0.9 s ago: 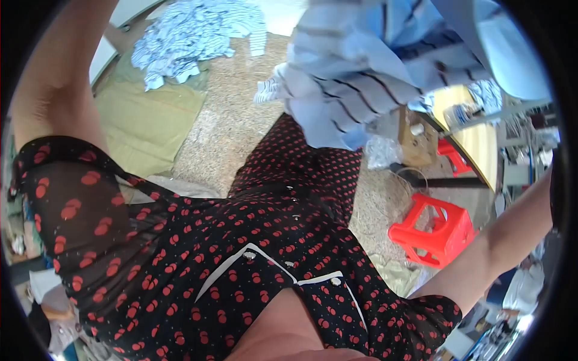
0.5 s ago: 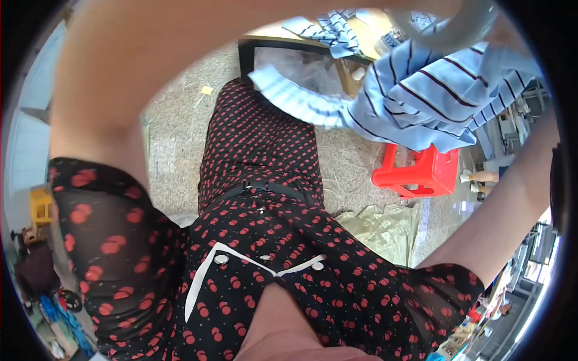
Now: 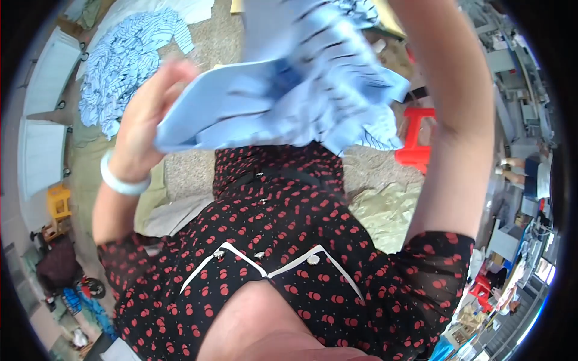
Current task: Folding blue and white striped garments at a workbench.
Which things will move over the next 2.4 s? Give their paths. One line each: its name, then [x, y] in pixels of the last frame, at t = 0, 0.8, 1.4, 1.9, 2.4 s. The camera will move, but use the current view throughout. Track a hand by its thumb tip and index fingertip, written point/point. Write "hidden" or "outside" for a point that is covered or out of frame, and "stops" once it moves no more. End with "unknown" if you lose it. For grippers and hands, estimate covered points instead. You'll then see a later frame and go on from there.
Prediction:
blue and white striped shirt: [303, 86] [280, 97] [286, 97] [274, 120] [272, 111]
left hand: [169, 68]/[199, 85] [282, 140]/[280, 121] [249, 113]/[253, 111] [280, 155]/[282, 141] [231, 148]/[234, 140]

